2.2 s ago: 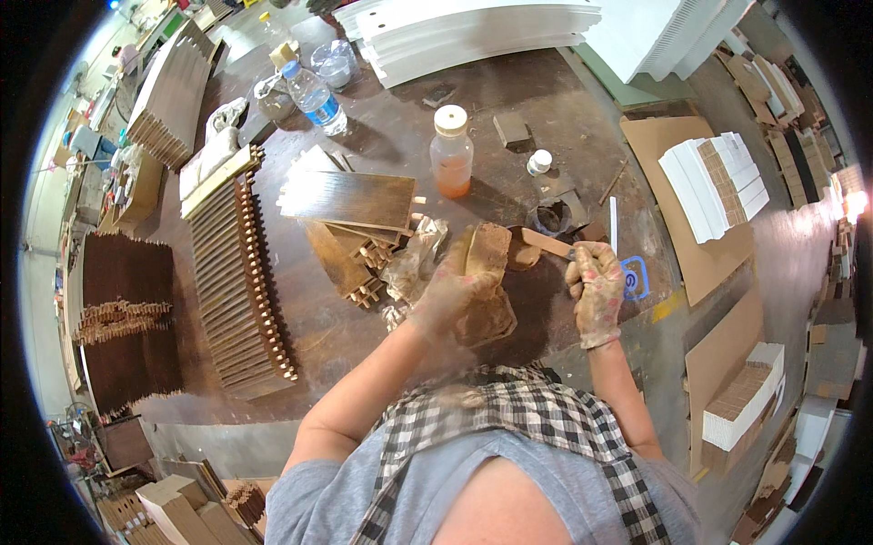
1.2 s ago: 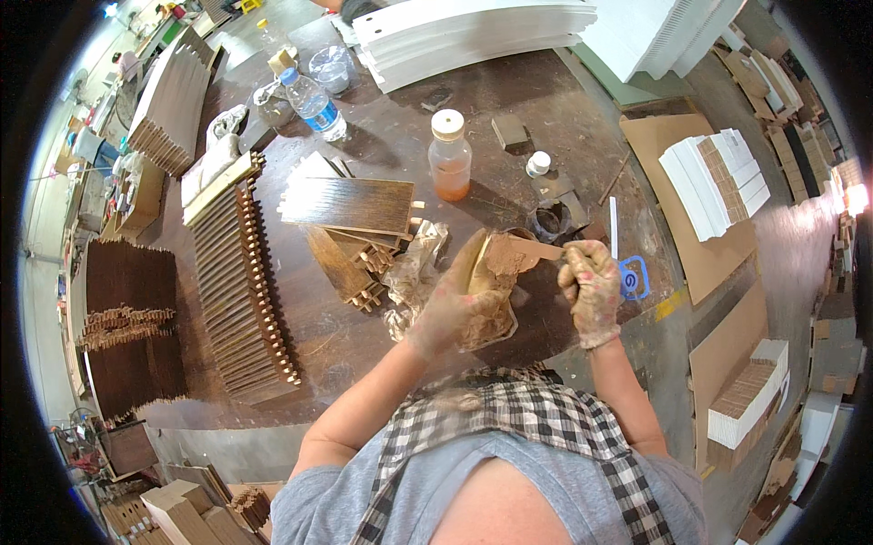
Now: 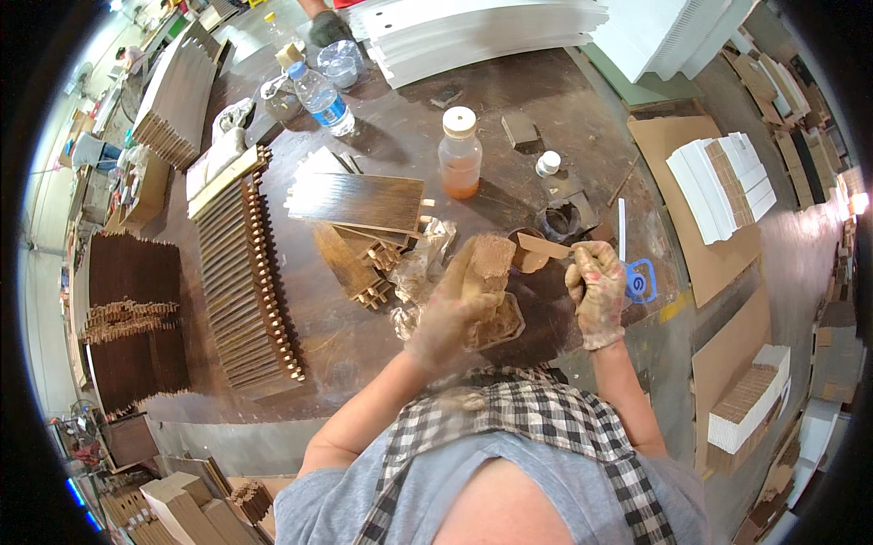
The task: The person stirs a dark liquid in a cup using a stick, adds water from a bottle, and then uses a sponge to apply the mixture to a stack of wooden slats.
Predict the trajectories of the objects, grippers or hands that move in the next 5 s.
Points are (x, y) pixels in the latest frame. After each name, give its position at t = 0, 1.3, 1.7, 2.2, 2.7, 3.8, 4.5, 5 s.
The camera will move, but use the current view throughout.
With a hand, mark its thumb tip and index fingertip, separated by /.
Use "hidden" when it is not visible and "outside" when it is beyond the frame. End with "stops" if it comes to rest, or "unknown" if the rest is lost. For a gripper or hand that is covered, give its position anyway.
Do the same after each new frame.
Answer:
flat stirring stick: (546, 247) (532, 253) (539, 257) (539, 246) (540, 258) (535, 281) (532, 279) (523, 271)
left hand: (491, 302)/(472, 253) (485, 311)/(467, 253) (498, 322)/(496, 278) (495, 308)/(489, 254) (496, 314)/(494, 274) (478, 307)/(461, 238) (489, 317)/(476, 251) (489, 328)/(497, 301)
right hand: (578, 246)/(573, 248) (544, 247)/(546, 247) (557, 255)/(558, 257) (580, 242)/(572, 241) (575, 252)/(568, 251) (578, 302)/(570, 284) (567, 267)/(561, 268) (563, 264)/(551, 263)

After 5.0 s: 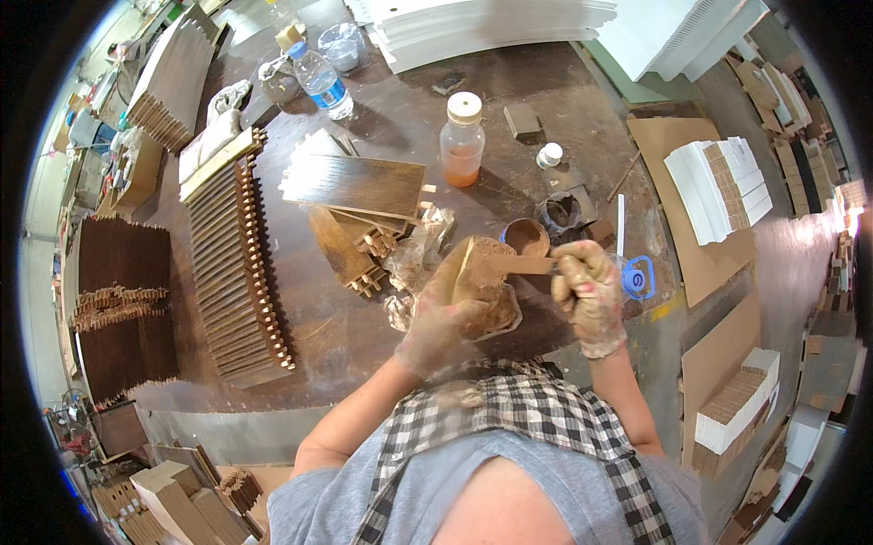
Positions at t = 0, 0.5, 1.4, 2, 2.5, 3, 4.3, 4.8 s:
stained yellow sponge: (482, 266) (490, 266) (483, 259) (481, 269) (483, 259) (486, 261) (467, 266) (460, 275)
flat stirring stick: (525, 264) (528, 254) (501, 266) (540, 252) (499, 249) (505, 266) (555, 245) (542, 238)
left hand: (488, 320)/(496, 294) (493, 307)/(481, 253) (484, 305)/(468, 259) (478, 313)/(471, 260) (481, 298)/(474, 262) (480, 297)/(485, 272) (463, 311)/(461, 262) (457, 314)/(447, 269)
right hand: (566, 259)/(554, 257) (557, 254)/(549, 252) (538, 260)/(529, 262) (567, 250)/(557, 252) (530, 273)/(529, 266) (541, 289)/(530, 281) (581, 249)/(575, 247) (563, 223)/(568, 212)

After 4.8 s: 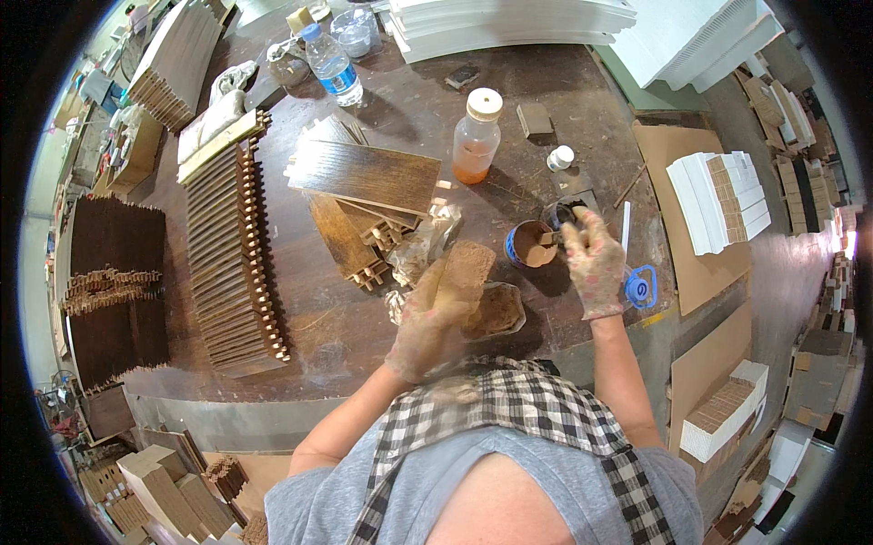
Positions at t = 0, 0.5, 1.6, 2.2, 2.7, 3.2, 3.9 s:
stained yellow sponge: (465, 272) (466, 274) (461, 281) (472, 286) (472, 319) (395, 339) (295, 304)
clear plastic bottle top with blue cap and handle: (633, 287) (633, 287) (589, 265) (537, 240) stops
left hand: (460, 312)/(452, 266) (460, 315)/(460, 269) (458, 325)/(460, 277) (474, 328)/(472, 283) (489, 355)/(466, 309) (379, 392)/(350, 347) (251, 371)/(214, 360)
right hand: (571, 227)/(576, 216) (565, 229)/(571, 220) (615, 266)/(629, 239) (509, 309)/(506, 283) (498, 336)/(472, 306) (413, 362)/(392, 335) (302, 328)/(302, 294)

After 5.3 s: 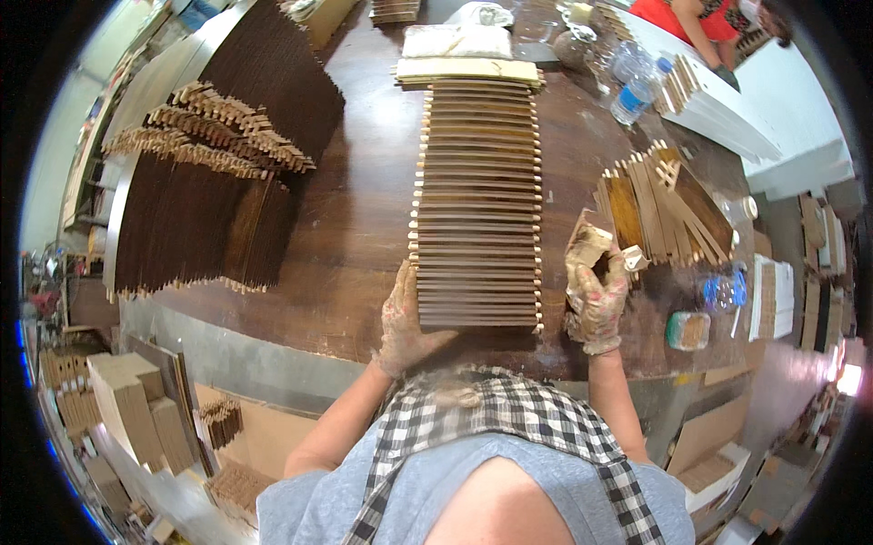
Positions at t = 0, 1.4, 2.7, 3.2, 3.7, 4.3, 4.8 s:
stained yellow sponge: (589, 243) (513, 81) (465, 89) (443, 96) (484, 90) (437, 98) (446, 109)
left hand: (454, 329)/(414, 265) (444, 335)/(438, 305) stops
right hand: (581, 267)/(602, 239) (517, 89)/(526, 69) (466, 100)/(472, 74) (449, 104)/(454, 80) (484, 100)/(494, 75) (450, 107)/(450, 80) (454, 122)/(458, 93)

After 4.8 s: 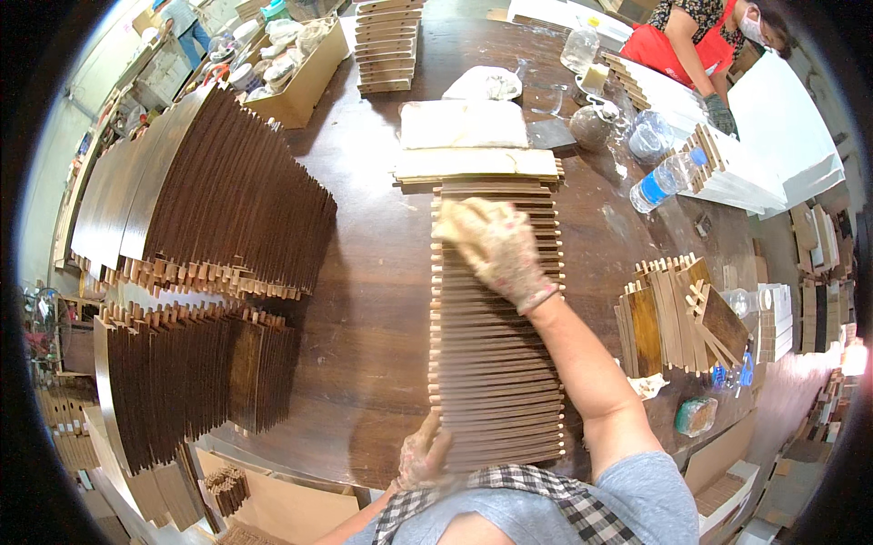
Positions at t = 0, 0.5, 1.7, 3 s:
stained yellow sponge: (456, 223) (475, 237) (460, 248) (451, 293)
right hand: (465, 239)/(469, 202) (484, 250)/(486, 222) (480, 252)/(484, 224) (465, 298)/(465, 270)

